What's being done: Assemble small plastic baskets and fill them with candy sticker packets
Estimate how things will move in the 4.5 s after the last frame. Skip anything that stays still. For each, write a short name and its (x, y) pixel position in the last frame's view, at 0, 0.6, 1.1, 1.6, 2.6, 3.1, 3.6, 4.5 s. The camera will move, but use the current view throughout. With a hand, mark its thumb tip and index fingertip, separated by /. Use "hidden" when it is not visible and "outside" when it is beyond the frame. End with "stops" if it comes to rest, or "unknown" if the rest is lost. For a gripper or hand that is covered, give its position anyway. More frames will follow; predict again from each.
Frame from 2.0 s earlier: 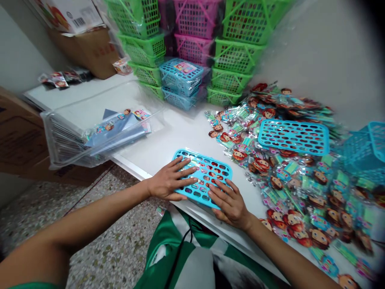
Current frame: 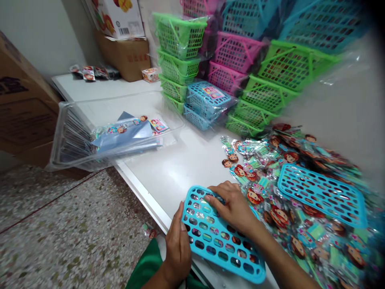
blue perforated basket lid: (222, 232) (219, 230) (220, 230) (217, 226) (223, 233) (226, 238) (226, 233) (230, 230)
blue basket of candy packets: (222, 235) (219, 234) (220, 233) (217, 228) (224, 240) (225, 248) (225, 243) (230, 238)
left hand: (183, 226)/(182, 204) (183, 223)/(182, 204) (184, 227)/(189, 203) (182, 226)/(186, 203) (222, 247)/(217, 193) (215, 269)/(222, 208) (217, 268)/(223, 208) unknown
right hand: (208, 197)/(206, 193) (210, 190)/(208, 193) (209, 197)/(194, 185) (196, 186)/(189, 185) (199, 196)/(199, 193) (238, 264)/(236, 218) (243, 288)/(239, 255) (271, 271)/(264, 235)

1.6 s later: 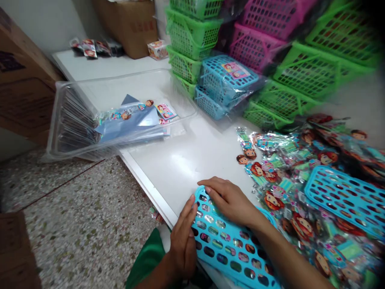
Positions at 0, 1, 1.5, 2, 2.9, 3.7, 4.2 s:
blue perforated basket lid: (232, 239) (239, 249) (243, 256) (242, 247) (248, 245) (245, 245) (243, 244)
blue basket of candy packets: (232, 242) (239, 257) (241, 267) (240, 258) (246, 254) (243, 254) (240, 252)
left hand: (190, 232)/(195, 207) (239, 269)/(236, 204) (226, 285)/(239, 217) (228, 282)/(240, 217) unknown
right hand: (208, 188)/(199, 185) (211, 198)/(209, 193) outside/(259, 236) outside/(259, 278) outside/(287, 252) (286, 286)/(291, 250) (282, 279)/(290, 249)

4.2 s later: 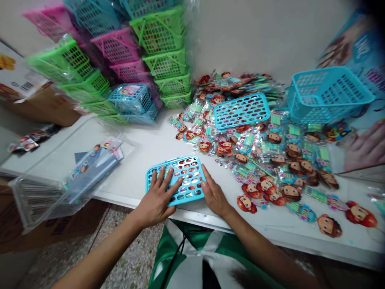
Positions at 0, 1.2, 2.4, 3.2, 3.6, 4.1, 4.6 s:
left hand: (176, 204)/(183, 180) (184, 196)/(179, 175) (184, 199)/(176, 171) (185, 196)/(174, 165) (186, 195)/(174, 165) (184, 197)/(174, 169) (182, 201)/(171, 173)
right hand: (204, 183)/(203, 165) (195, 169)/(197, 158) (184, 159)/(185, 158) (184, 153)/(188, 160) (185, 154)/(185, 152) (182, 155)/(180, 151) (157, 168)/(159, 169)

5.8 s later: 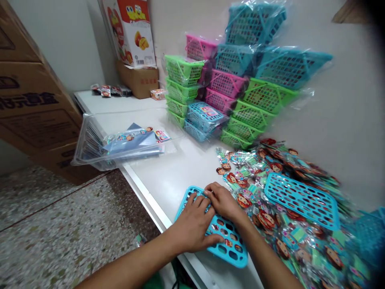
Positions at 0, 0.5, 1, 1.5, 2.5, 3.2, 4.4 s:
blue perforated basket lid: (212, 225) (213, 226) (212, 224) (211, 222) (208, 244) (169, 257) (171, 175)
blue basket of candy packets: (212, 230) (213, 229) (213, 227) (212, 226) (218, 216) (213, 225) (211, 227)
left hand: (225, 243)/(218, 210) (226, 242)/(217, 204) (224, 240)/(217, 197) unknown
right hand: (206, 191)/(205, 193) (212, 190)/(211, 194) (214, 191)/(213, 185) (232, 197)/(225, 201) (236, 204)/(229, 197) (211, 222)/(205, 198) (205, 233)/(206, 198)

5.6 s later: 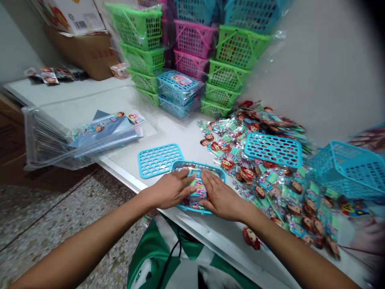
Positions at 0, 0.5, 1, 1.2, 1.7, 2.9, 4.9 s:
blue perforated basket lid: (161, 161) (161, 161) (161, 161) (161, 161) (161, 161) (155, 161) (192, 186)
left hand: (194, 196)/(197, 179) (195, 203)/(198, 173) (196, 202)/(207, 178) (197, 205)/(208, 181) (197, 209)/(207, 182) (202, 196)/(201, 175) unknown
right hand: (201, 203)/(201, 176) (200, 204)/(201, 175) (209, 200)/(210, 192) (211, 202)/(212, 194) (210, 200)/(210, 186) (166, 169)/(156, 145) (200, 165)/(199, 159)

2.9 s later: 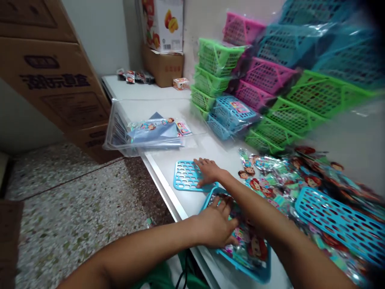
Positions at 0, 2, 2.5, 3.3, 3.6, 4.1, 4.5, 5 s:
blue perforated basket lid: (194, 176) (237, 227) (240, 229) (237, 235) (235, 234) stops
blue basket of candy packets: (238, 235) hidden (233, 241) (231, 242) (231, 242) (229, 240) (231, 241) (232, 239)
right hand: (199, 187)/(195, 158) (246, 204)/(242, 195) (245, 204)/(241, 197) (238, 205)/(240, 195) (238, 205)/(240, 202) (237, 205)/(239, 199) (240, 204)/(237, 206) (235, 195)/(236, 205)

